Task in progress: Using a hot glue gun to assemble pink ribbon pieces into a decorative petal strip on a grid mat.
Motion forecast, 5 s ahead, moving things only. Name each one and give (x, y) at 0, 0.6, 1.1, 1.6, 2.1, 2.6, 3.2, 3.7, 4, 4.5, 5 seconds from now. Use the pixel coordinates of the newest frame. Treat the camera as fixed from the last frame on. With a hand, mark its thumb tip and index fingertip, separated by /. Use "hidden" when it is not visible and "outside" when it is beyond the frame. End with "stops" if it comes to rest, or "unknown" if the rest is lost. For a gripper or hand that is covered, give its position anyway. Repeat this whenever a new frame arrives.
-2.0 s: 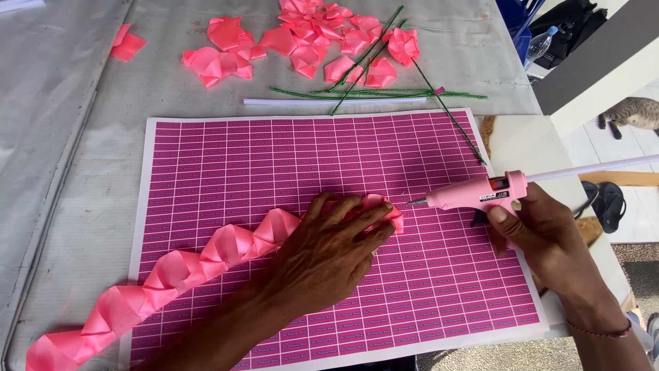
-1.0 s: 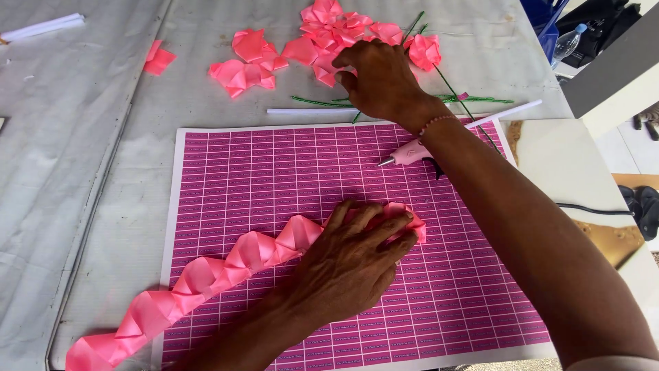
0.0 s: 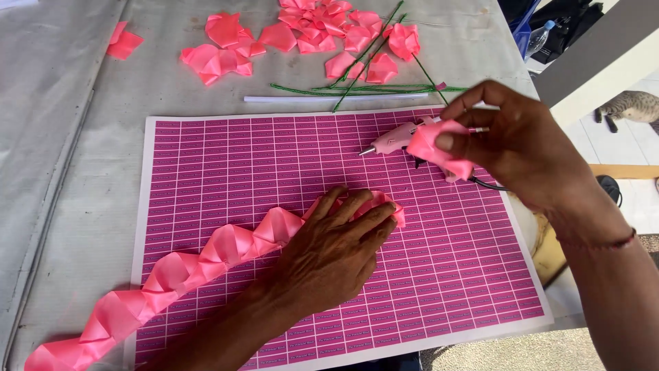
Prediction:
long pink ribbon petal strip: (229, 247) (229, 247) (229, 247) (229, 247) (229, 247) (229, 247) (229, 247) (236, 247) (234, 247) (208, 242) (220, 238)
folded pink ribbon petal: (439, 147) (439, 215) (432, 212) (433, 210) (428, 212) (430, 208) (438, 209) (437, 212) (438, 213) (420, 195) (408, 201)
left hand: (371, 249)/(396, 222) (372, 246)/(398, 224) (373, 251)/(399, 220) (376, 251)/(415, 219) (373, 246)/(407, 226) (375, 246)/(413, 220) (380, 253)/(414, 225) (376, 246)/(408, 217) (380, 246)/(411, 218) (377, 233)/(412, 215) (376, 232)/(401, 216)
right hand: (440, 144)/(444, 123) (432, 210)/(434, 190) (426, 208)/(426, 189) (424, 205)/(426, 188) (434, 201)/(429, 175) (452, 235)/(406, 208) (459, 245)/(407, 216) (448, 250)/(408, 219) (447, 255)/(405, 214) (416, 252)/(386, 209) (471, 158)/(469, 136)

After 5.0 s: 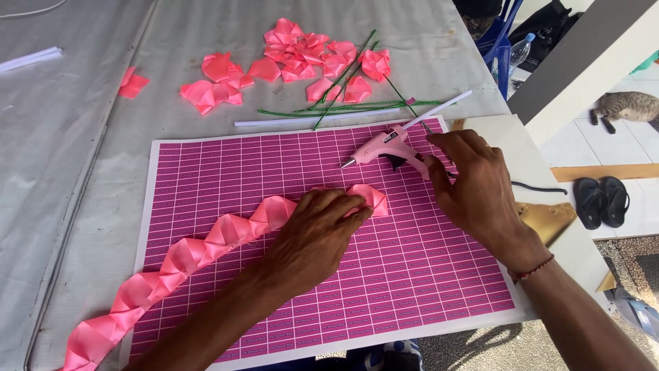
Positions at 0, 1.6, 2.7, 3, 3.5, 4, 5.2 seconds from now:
pink hot glue gun: (389, 145) (443, 187) (439, 182) (438, 186) (437, 182) (435, 183) (383, 130)
long pink ribbon petal strip: (211, 245) (224, 237) stops
left hand: (348, 232)/(370, 216) (321, 216)/(371, 197) (277, 201)/(355, 190) (275, 206)/(347, 190) (312, 212)/(364, 194) (341, 229)/(373, 205) (267, 199)/(353, 189)
right hand: (427, 160)/(424, 141) (455, 196)/(450, 189) (453, 191)/(446, 179) (451, 194)/(441, 183) (449, 191)/(441, 180) (446, 193)/(440, 183) (388, 131)/(417, 121)

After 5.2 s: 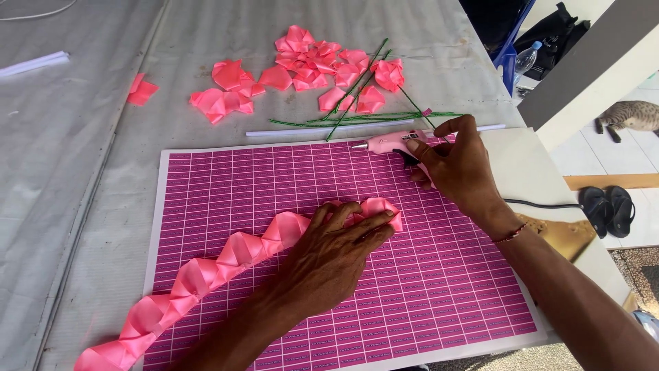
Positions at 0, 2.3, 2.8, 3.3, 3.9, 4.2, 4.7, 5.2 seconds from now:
folded pink ribbon petal: (370, 100) (428, 216) (423, 215) (419, 214) (415, 217) stops
left hand: (285, 215)/(373, 205) (356, 249)/(397, 229) (337, 237)/(381, 216) (293, 223)/(372, 206) (296, 221)/(374, 208) (290, 221)/(372, 208) (296, 223)/(367, 206) (361, 253)/(396, 226)
right hand: (409, 145)/(439, 135) (445, 218)/(438, 196) (432, 216)/(441, 206) (429, 213)/(446, 204) (423, 216)/(441, 207) stops

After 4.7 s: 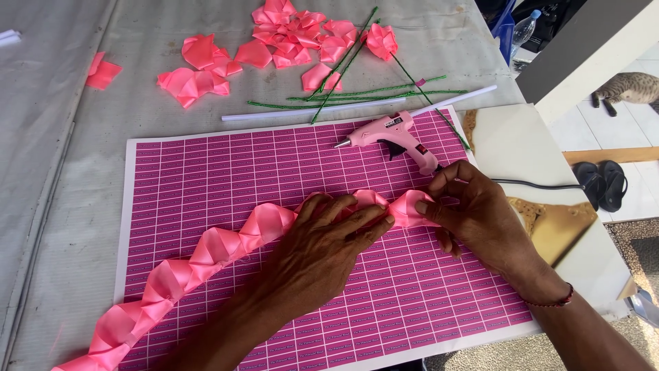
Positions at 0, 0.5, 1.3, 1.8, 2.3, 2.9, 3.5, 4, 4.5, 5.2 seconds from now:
pink hot glue gun: (389, 132) (389, 132) (389, 132) (389, 132) (389, 132) (389, 132) (389, 132) (389, 132) (393, 130) (398, 121)
left hand: (280, 216)/(358, 195) (352, 246)/(389, 216) (344, 240)/(392, 218) (348, 242)/(398, 220) (351, 246)/(391, 224) (348, 239)/(387, 227) (353, 243)/(389, 215) (351, 238)/(382, 205) (333, 210)/(352, 185) (286, 76)/(295, 61)
right hand: (416, 207)/(435, 197) (417, 206)/(434, 198) (437, 238)/(390, 210) (434, 240)/(388, 206) (435, 239)/(386, 206) (429, 244)/(388, 213) (429, 247)/(389, 223) (476, 199)/(452, 164) (415, 156)/(419, 132) (415, 148)/(423, 129)

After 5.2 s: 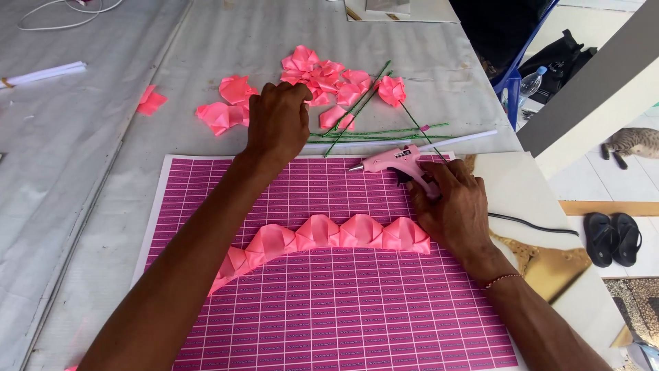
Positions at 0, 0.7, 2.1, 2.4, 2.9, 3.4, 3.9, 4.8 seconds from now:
pink hot glue gun: (399, 163) (440, 131) (466, 215) (464, 225) (483, 208) (489, 203) (488, 206) (464, 231)
long pink ribbon petal strip: (270, 243) (270, 243) (238, 257) (238, 259) (239, 257) (239, 256) (241, 258) (244, 265)
folded pink ribbon petal: (361, 232) (361, 232) (329, 227) (326, 229) (329, 229) hidden hidden hidden
folded pink ribbon petal: (406, 236) (406, 236) (377, 227) (375, 229) (375, 228) (375, 224) (379, 229) (381, 229)
left hand: (304, 118)/(313, 107) (293, 167)/(310, 149) (375, 273)/(393, 244) (372, 271)/(390, 246) (373, 276)/(396, 242) (372, 265)/(392, 252) (374, 266)/(396, 250) (370, 263)/(393, 235)
right hand: (414, 187)/(421, 171) (459, 163)/(471, 153) (472, 238)/(458, 235) (473, 239)/(461, 245) (493, 222)/(486, 248) (500, 217)/(481, 228) (497, 218)/(476, 220) (471, 246)/(485, 264)

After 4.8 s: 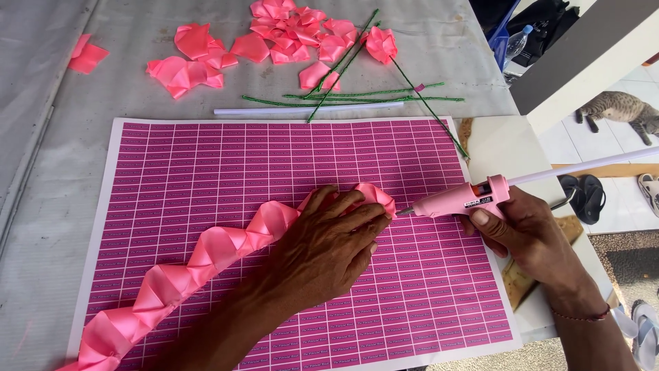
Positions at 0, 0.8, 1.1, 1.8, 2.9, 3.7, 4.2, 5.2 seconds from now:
pink hot glue gun: (466, 199) (462, 199) (461, 199) (461, 198) (464, 194) (460, 193) (462, 192) (407, 126)
left hand: (366, 238)/(391, 206) (349, 239)/(382, 206) (317, 229)/(366, 197) (296, 230)/(360, 193) (299, 232)/(364, 192) (301, 235)/(363, 196) (302, 230)/(367, 192) (330, 234)/(376, 208)
right hand: (473, 214)/(488, 233) (470, 215)/(479, 229) (468, 213)/(476, 228) (470, 213)/(475, 224) (470, 210)/(471, 222) (467, 210)/(461, 210) (466, 207)/(454, 218) (407, 140)/(428, 148)

